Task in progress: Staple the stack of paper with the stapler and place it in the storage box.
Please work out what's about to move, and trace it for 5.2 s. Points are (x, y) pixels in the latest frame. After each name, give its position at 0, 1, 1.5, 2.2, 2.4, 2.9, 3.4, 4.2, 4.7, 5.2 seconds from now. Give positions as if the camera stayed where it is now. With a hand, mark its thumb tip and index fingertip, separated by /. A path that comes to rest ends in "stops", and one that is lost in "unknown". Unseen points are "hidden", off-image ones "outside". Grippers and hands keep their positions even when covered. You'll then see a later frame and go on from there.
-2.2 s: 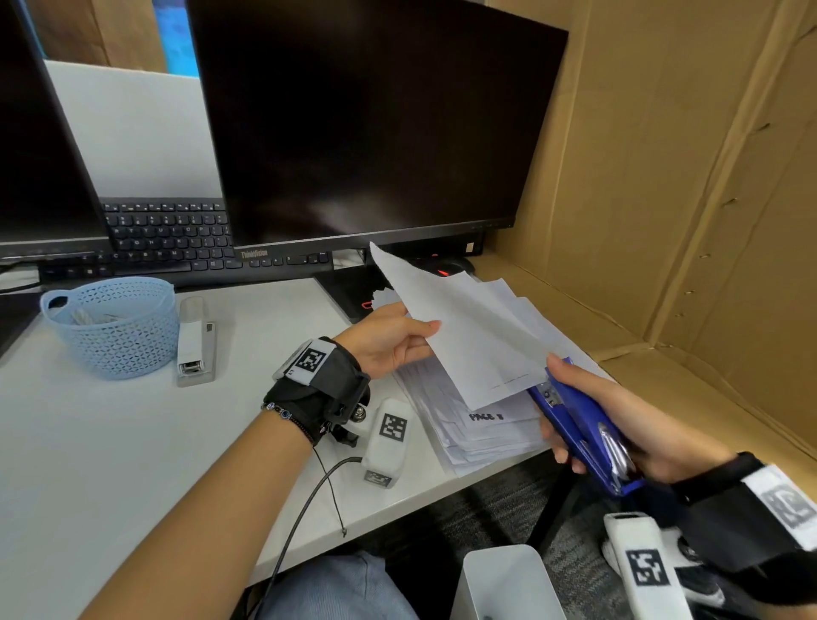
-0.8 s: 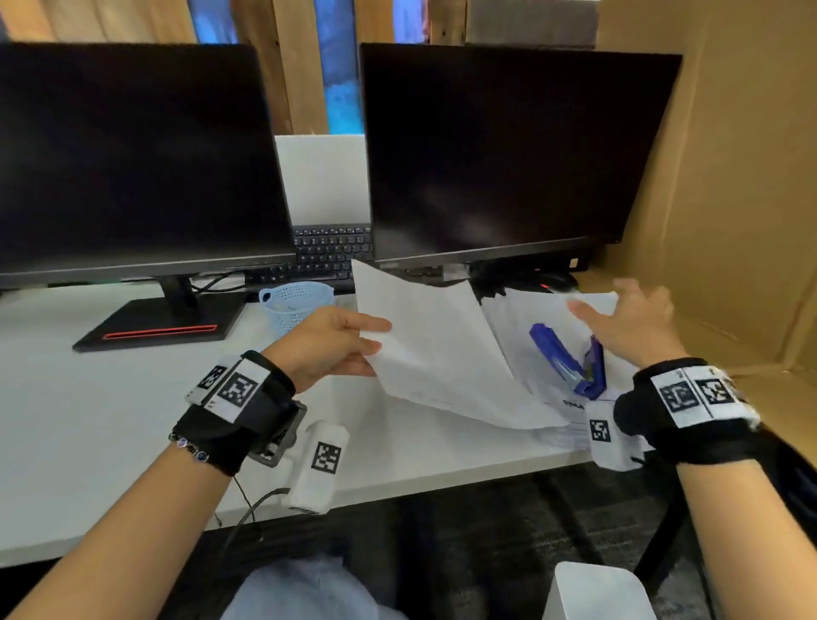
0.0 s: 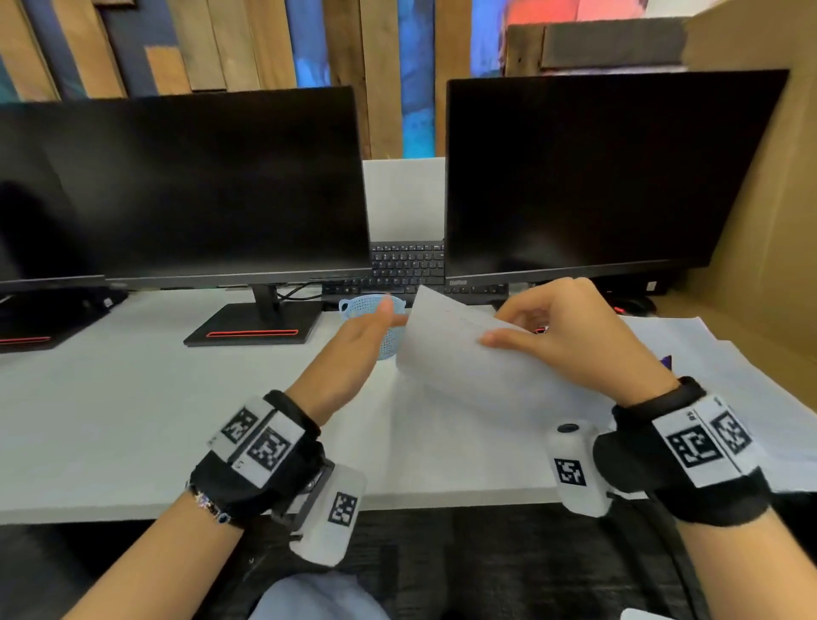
stapled white paper sheets: (479, 364) (557, 348) (608, 319) (638, 326) (592, 325) (560, 319) (573, 330) (507, 317) (481, 291) (485, 294)
left hand: (392, 295)/(425, 312) (490, 365)/(491, 331) (457, 317)/(451, 308) (503, 314)/(508, 314) (476, 306)/(489, 307) (503, 332)/(517, 311) (460, 334)/(478, 311) (395, 278)/(399, 264) (364, 247)/(384, 243) (377, 284)/(395, 267)
right hand: (477, 335)/(488, 338) (614, 285)/(603, 297) (732, 283)/(733, 263) (809, 294)/(789, 282) (704, 377)/(711, 342) (656, 327)/(627, 305) (693, 318)/(691, 353) (601, 312)/(597, 303) (572, 285)/(545, 258) (531, 294)/(535, 260)

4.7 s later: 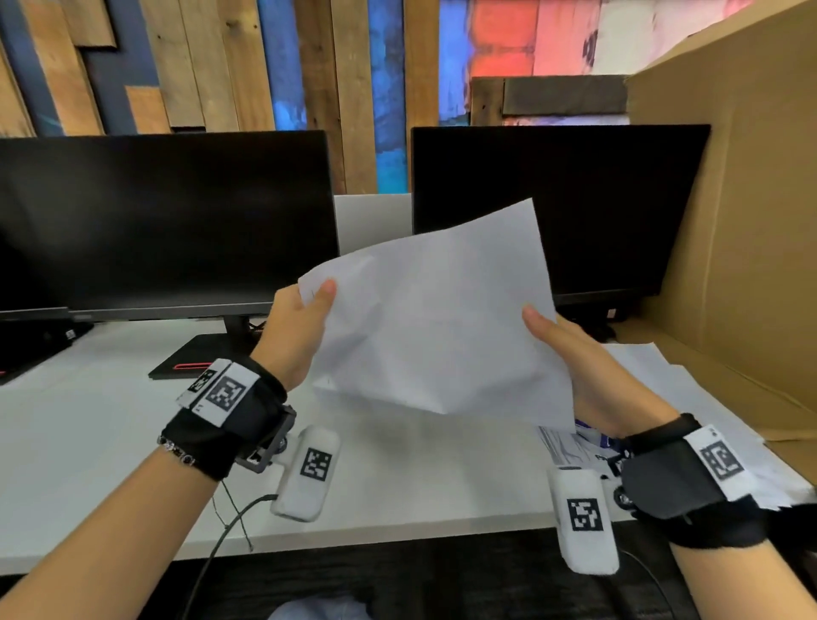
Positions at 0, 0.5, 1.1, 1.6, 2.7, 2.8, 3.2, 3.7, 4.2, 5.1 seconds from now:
stapled white paper sheets: (440, 322) (446, 324) (398, 361) (443, 375) (547, 369) (549, 373) (546, 381) (712, 507) outside outside
left hand: (330, 281)/(349, 277) (342, 316)/(361, 300) (281, 298)/(359, 302) (404, 332)/(397, 312) (469, 304)/(511, 302) (486, 299)/(519, 300) (480, 301)/(517, 289) (617, 505)/(614, 472) outside outside
right hand: (519, 317)/(498, 292) (486, 325)/(491, 293) (475, 351)/(447, 320) (472, 385)/(487, 299) (616, 431)/(574, 343) (603, 447)/(564, 353) (567, 422)/(541, 404) (800, 515)/(766, 499) outside outside/(710, 615)

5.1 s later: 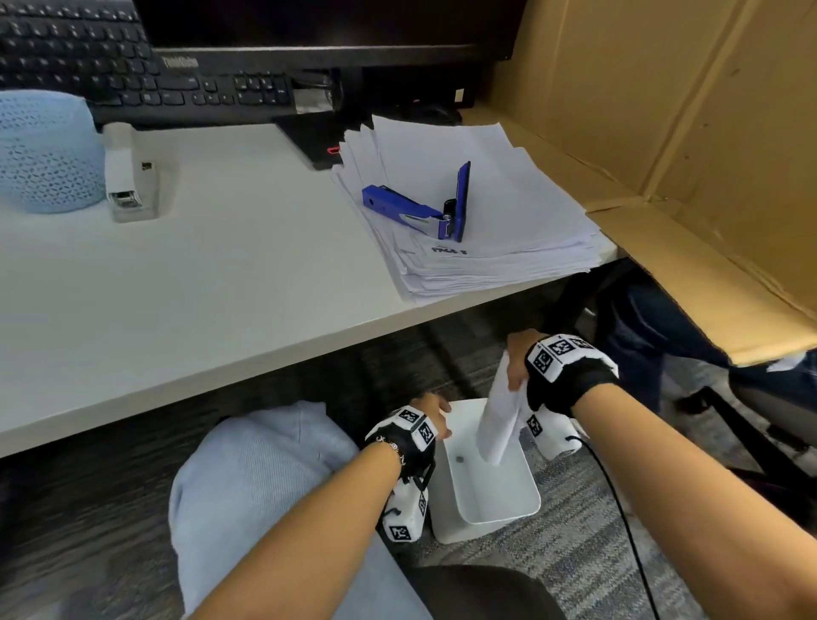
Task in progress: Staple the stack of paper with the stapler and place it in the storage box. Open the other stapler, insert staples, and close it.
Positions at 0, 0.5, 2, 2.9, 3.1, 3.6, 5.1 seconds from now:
stapled white paper sheets: (502, 412) (473, 465) (496, 507) hidden hidden hidden hidden
left hand: (447, 434)/(450, 420) (439, 416)/(441, 415) (421, 392)/(415, 429) (86, 189)/(78, 195) (101, 181)/(110, 191) (108, 142)/(109, 170) (79, 127)/(111, 125)
right hand: (508, 389)/(518, 368) (490, 438)/(501, 435) (435, 329)/(455, 369) (124, 149)/(140, 169) (113, 165)/(156, 177) (122, 173)/(134, 183) (113, 134)/(110, 139)

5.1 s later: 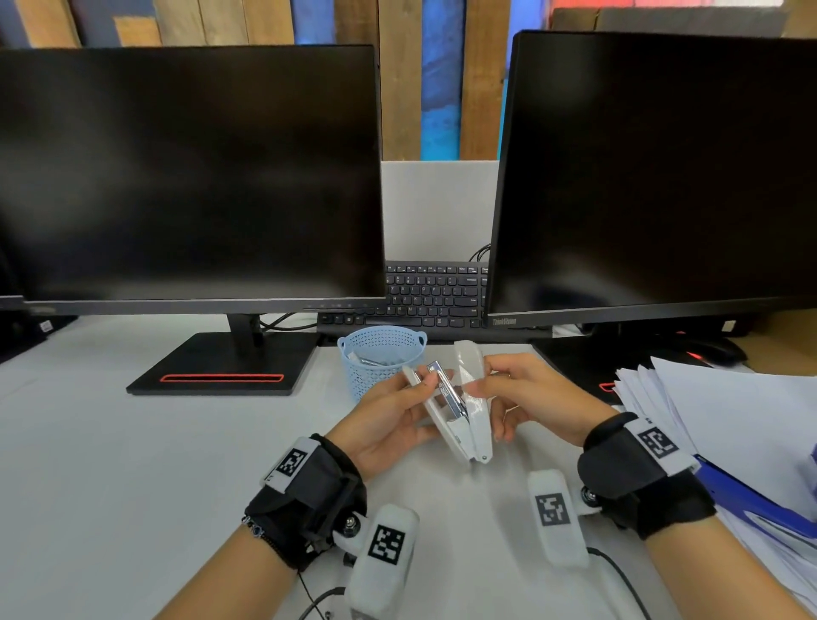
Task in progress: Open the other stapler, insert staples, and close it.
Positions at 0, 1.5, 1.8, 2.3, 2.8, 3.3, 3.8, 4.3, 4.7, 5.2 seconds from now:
white stapler: (460, 409) (435, 363) (428, 359) (388, 338) (343, 365) (306, 374) (320, 382) (334, 386) (335, 386) (341, 388)
light blue basket: (380, 359) (380, 359) (380, 359) (380, 359) (380, 359) (380, 359) (434, 393) stops
left hand: (439, 377)/(455, 373) (380, 328)/(391, 308) (358, 320)/(373, 301) (292, 305)/(322, 283) (277, 336)/(333, 338) (240, 338)/(294, 346) (271, 343)/(310, 350) (286, 348)/(323, 356) (289, 344)/(327, 353) (297, 341)/(332, 355)
right hand: (464, 386)/(457, 388) (511, 350)/(485, 353) (508, 354)/(477, 348) (467, 368)/(433, 350) (402, 420)/(370, 400) (383, 387)/(378, 358) (445, 346)/(459, 354) (438, 393)/(431, 385) (442, 376)/(440, 372) (441, 349)/(435, 356)

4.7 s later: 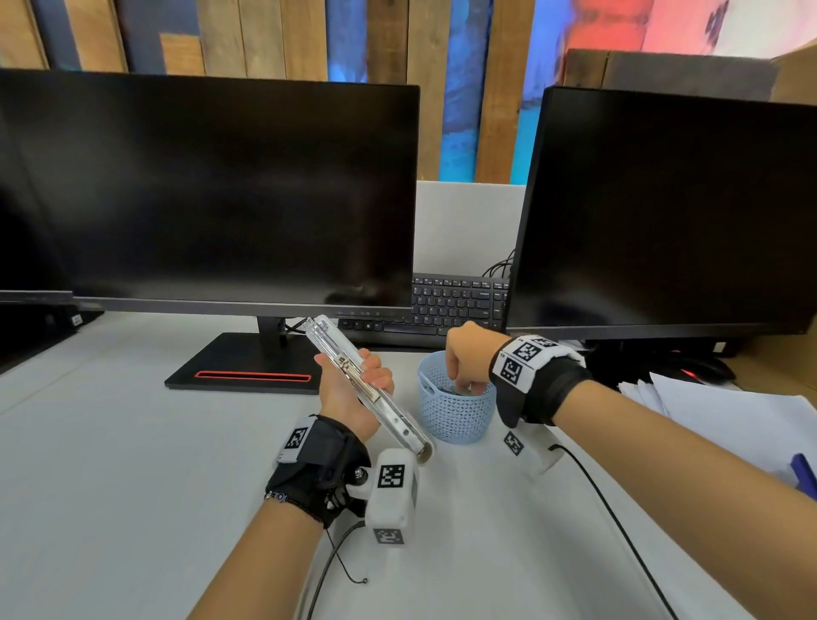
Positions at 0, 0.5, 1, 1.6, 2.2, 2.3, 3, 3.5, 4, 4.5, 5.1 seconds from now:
white stapler: (369, 387) (375, 389) (386, 391) (387, 393) (389, 392) (392, 394) (408, 395) stops
strip of staples: hidden (464, 375) (453, 363) (451, 346) (450, 329) (443, 328) (386, 318) stops
left hand: (325, 347)/(362, 356) (333, 345)/(367, 358) (340, 341)/(387, 356) (346, 341)/(389, 358) (348, 340)/(392, 360) (352, 338)/(395, 360) (375, 336)/(419, 363) stops
right hand: (463, 382)/(460, 378) (462, 358)/(457, 363) (450, 343)/(445, 334) (462, 379)/(458, 375) (441, 353)/(444, 342) (423, 323)/(429, 316) (382, 312)/(380, 309) stops

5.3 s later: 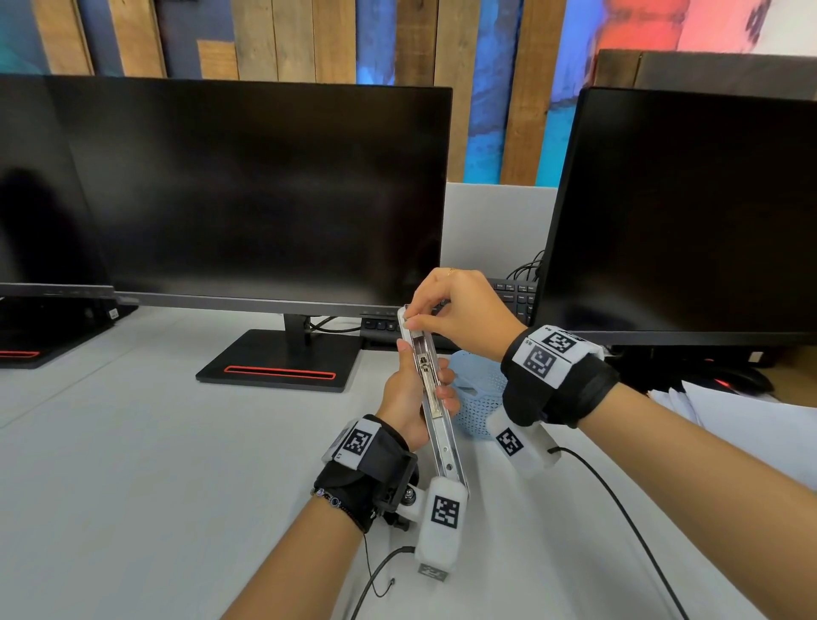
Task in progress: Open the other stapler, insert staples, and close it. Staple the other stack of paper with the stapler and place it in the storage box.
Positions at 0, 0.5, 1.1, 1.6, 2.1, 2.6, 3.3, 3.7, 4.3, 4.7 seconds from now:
blue stapler: outside outside outside outside outside outside outside outside (655, 475) hidden
white stapler: (433, 396) (433, 396) (396, 357) (422, 327) (501, 350) (813, 465) outside outside outside outside
left hand: (403, 337)/(446, 365) (402, 337)/(445, 365) (345, 333)/(392, 332) (385, 310)/(422, 300) (478, 342)/(512, 347) (536, 381)/(548, 371) outside (773, 521)/outside (689, 500)/(642, 444) outside/(769, 447)
right hand: (405, 316)/(403, 312) (409, 314)/(400, 295) (425, 373)/(450, 370) (457, 339)/(497, 349) (496, 373)/(499, 318) (790, 411)/(762, 389) outside outside outside outside

